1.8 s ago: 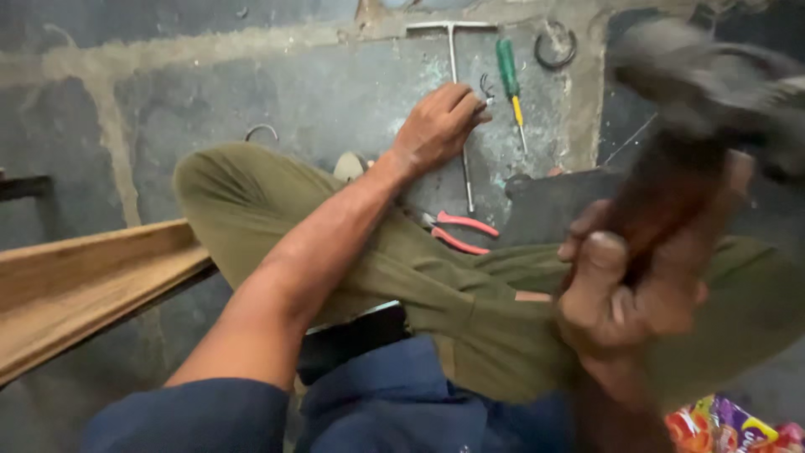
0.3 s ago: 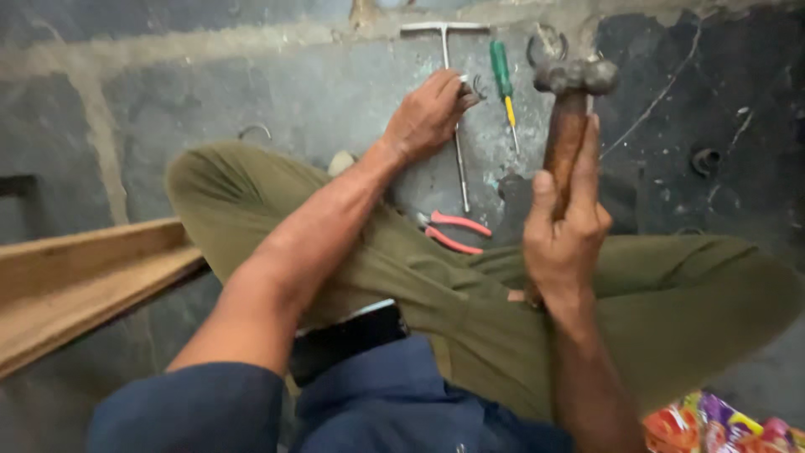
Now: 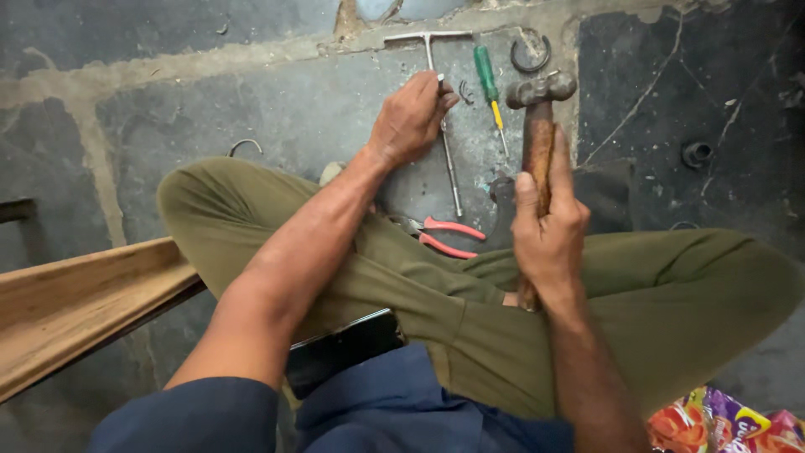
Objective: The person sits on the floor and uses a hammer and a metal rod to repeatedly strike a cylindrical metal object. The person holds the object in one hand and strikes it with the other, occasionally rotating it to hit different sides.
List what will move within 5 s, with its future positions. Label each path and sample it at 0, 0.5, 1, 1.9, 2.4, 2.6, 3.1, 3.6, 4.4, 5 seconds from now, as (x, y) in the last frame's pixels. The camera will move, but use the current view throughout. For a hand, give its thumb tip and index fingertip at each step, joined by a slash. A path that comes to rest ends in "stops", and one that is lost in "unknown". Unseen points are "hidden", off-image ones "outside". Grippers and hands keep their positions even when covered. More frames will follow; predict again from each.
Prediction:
ball-peen hammer with wooden handle: (538, 157) (534, 143) (604, 136) (517, 162) (549, 145) (542, 152) (487, 173) (483, 169) (486, 156) (484, 154)
thin metal rod: (439, 82) (463, 85) (465, 97) (443, 85) (445, 98) (445, 101) (421, 70) (422, 73) (437, 93) (446, 91)
left hand: (452, 99)/(442, 93) (469, 107)/(456, 97) (469, 111)/(453, 105) (453, 101)/(440, 97) (449, 111)/(438, 102) (453, 114)/(440, 106) (435, 90)/(430, 86) (435, 85)/(430, 81) (444, 100)/(432, 96) (448, 101)/(441, 91)
right hand: (525, 173)/(564, 129) (519, 177)/(563, 126) (544, 169)/(621, 103) (506, 168)/(528, 130) (525, 190)/(576, 140) (497, 183)/(537, 121) (473, 163)/(483, 159) (481, 151)/(472, 150) (478, 156)/(477, 157) (470, 164)/(504, 113)

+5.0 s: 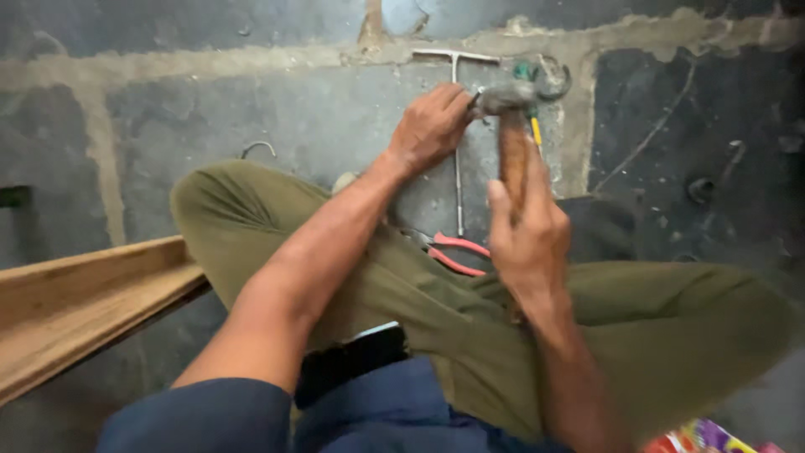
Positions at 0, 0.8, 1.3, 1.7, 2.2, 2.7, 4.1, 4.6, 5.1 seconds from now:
ball-peen hammer with wooden handle: (513, 170) (529, 174) (511, 153) (526, 161) (480, 170) (498, 174) (536, 149) (515, 138) (516, 134)
thin metal rod: (473, 102) (470, 108) (445, 84) (427, 66) (432, 56) (441, 65) (462, 82) (473, 96) (477, 84)
left hand: (474, 112)/(467, 102) (470, 115)/(462, 105) (479, 116)/(468, 107) (443, 84)/(440, 86) (447, 76)/(445, 90) (453, 76)/(446, 74) (468, 103)/(460, 96) (477, 105)/(467, 98) (481, 107)/(472, 101)
right hand: (499, 178)/(538, 131) (515, 174)/(540, 146) (495, 169)/(538, 126) (500, 162)/(523, 143) (462, 162)/(471, 159) (496, 154)/(488, 150) (509, 154)/(545, 129) (499, 161)/(540, 101) (496, 140)/(541, 71)

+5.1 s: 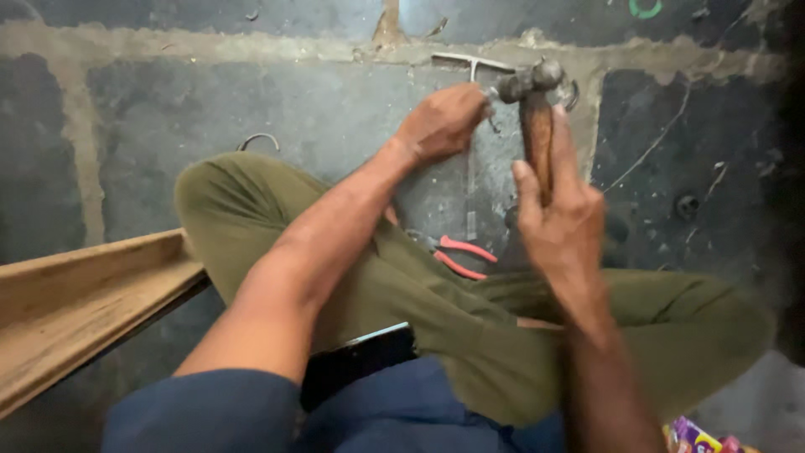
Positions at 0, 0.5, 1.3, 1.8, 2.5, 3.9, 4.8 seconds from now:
ball-peen hammer with wooden handle: (538, 151) (541, 176) (491, 180) (518, 174) (531, 173) (611, 152) (495, 175)
thin metal rod: (487, 97) (455, 62) (466, 73) (476, 90) (478, 102) (480, 94) (472, 77)
left hand: (489, 119)/(481, 113) (466, 83)/(464, 84) (472, 91)/(466, 96) (482, 106)/(473, 108) (483, 118)/(472, 115) (485, 111)/(477, 114) (479, 95)/(467, 103)
right hand: (517, 155)/(568, 94) (526, 170)/(538, 158) (498, 157)/(483, 150) (530, 152)/(519, 139) (520, 173)/(530, 155) (581, 162)/(616, 137) (506, 150)/(486, 145)

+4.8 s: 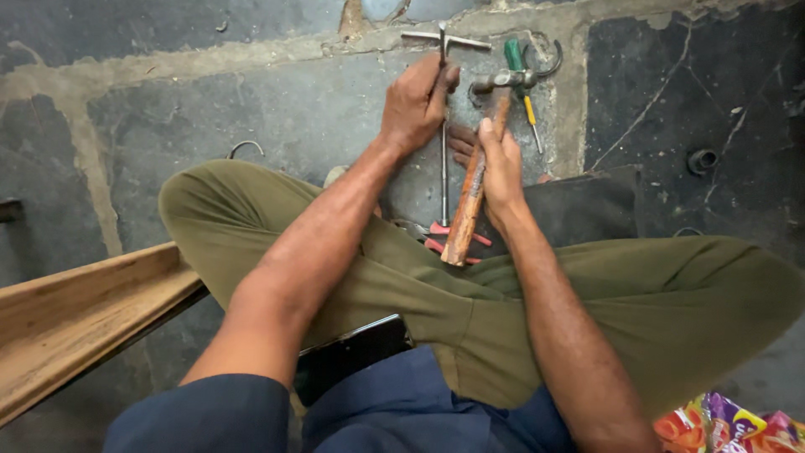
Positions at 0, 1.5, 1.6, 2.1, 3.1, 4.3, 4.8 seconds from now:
ball-peen hammer with wooden handle: (484, 151) (528, 167) (545, 166) (532, 168) (552, 140) (531, 165) (517, 140)
thin metal rod: (443, 50) (453, 53) (447, 46) (448, 58) (454, 65) (464, 89) (467, 92)
left hand: (452, 68)/(443, 79) (460, 76)/(452, 69) (457, 76)/(451, 67) (458, 81)/(449, 76) (459, 84)/(453, 78) (466, 101)/(460, 90) (468, 103)/(462, 95)
right hand: (490, 123)/(473, 120) (511, 169)/(541, 124) (529, 163)/(554, 124) (522, 159)/(536, 126) (536, 152)/(562, 107) (522, 153)/(547, 113) (504, 150)/(533, 99)

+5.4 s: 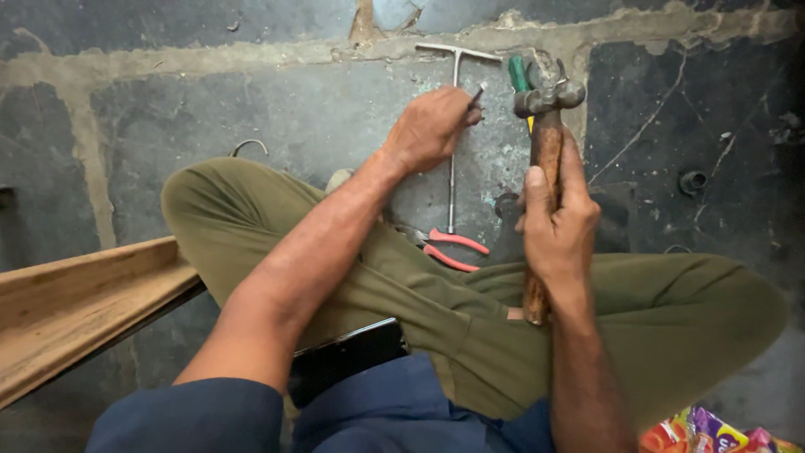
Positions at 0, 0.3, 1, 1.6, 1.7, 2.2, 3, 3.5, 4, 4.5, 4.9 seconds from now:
ball-peen hammer with wooden handle: (546, 170) (706, 205) (551, 193) (538, 187) (535, 188) (533, 182) (517, 167) (511, 171) (507, 182) stops
thin metal rod: (474, 101) (474, 113) (425, 56) (435, 85) (435, 85) (435, 85) (435, 85) (435, 85) (435, 85) (424, 174) (539, 124)
cylindrical metal part: hidden hidden (445, 119) (427, 121) (426, 127) (424, 117) (438, 156) (340, 78) (395, 78) (420, 94) (444, 121)
left hand: (473, 119)/(468, 111) (472, 127)/(471, 117) (438, 70)/(446, 86) (420, 106)/(396, 56) (435, 144)/(428, 73) (443, 146)/(427, 96) (483, 192)/(447, 117) (350, 51)/(342, 38) (433, 88)/(395, 54) (442, 112)/(412, 64) (451, 146)/(451, 98)
right hand: (532, 168)/(563, 125) (552, 193)/(609, 134) (559, 156)/(551, 146) (523, 151)/(517, 150) (518, 150)/(514, 151) (507, 144)/(527, 130) (513, 167)/(552, 142) (515, 164)/(557, 133) (435, 159)/(428, 127) (443, 184)/(452, 149) (544, 128)/(546, 143)

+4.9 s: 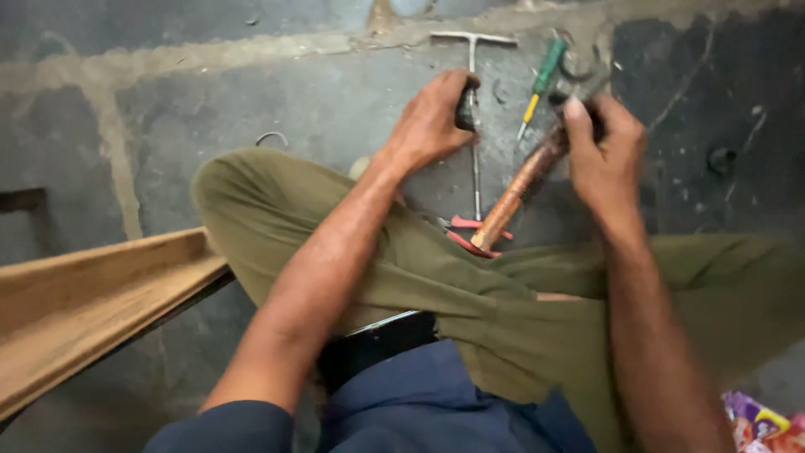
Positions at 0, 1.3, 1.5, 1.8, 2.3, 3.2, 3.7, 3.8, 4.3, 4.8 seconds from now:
ball-peen hammer with wooden handle: (535, 166) (535, 166) (535, 166) (535, 166) (535, 166) (564, 153) (633, 150) (619, 149) (699, 164) (580, 165)
thin metal rod: (569, 101) (537, 108) (537, 110) (526, 114) (509, 103) (490, 102) (501, 107) (498, 110) (500, 111) (488, 93)
cylindrical metal part: (465, 108) (480, 122) (478, 130) (475, 131) hidden hidden hidden hidden hidden hidden
left hand: (473, 133)/(473, 84) (492, 142)/(494, 109) (484, 160)/(494, 113) (490, 157)/(495, 107) (491, 125)/(491, 110) (486, 119)/(480, 112) (504, 122)/(495, 116) (503, 123)/(498, 115) (505, 125)/(496, 117) (495, 112)/(487, 105)
right hand: (571, 108)/(573, 124) (519, 106)/(534, 109) (512, 109)/(528, 112) (512, 109)/(526, 112) (510, 115)/(525, 105) (556, 132)/(561, 129) (585, 180)/(655, 128) (586, 184)/(669, 121) (609, 188)/(698, 119) (558, 187)/(613, 131)

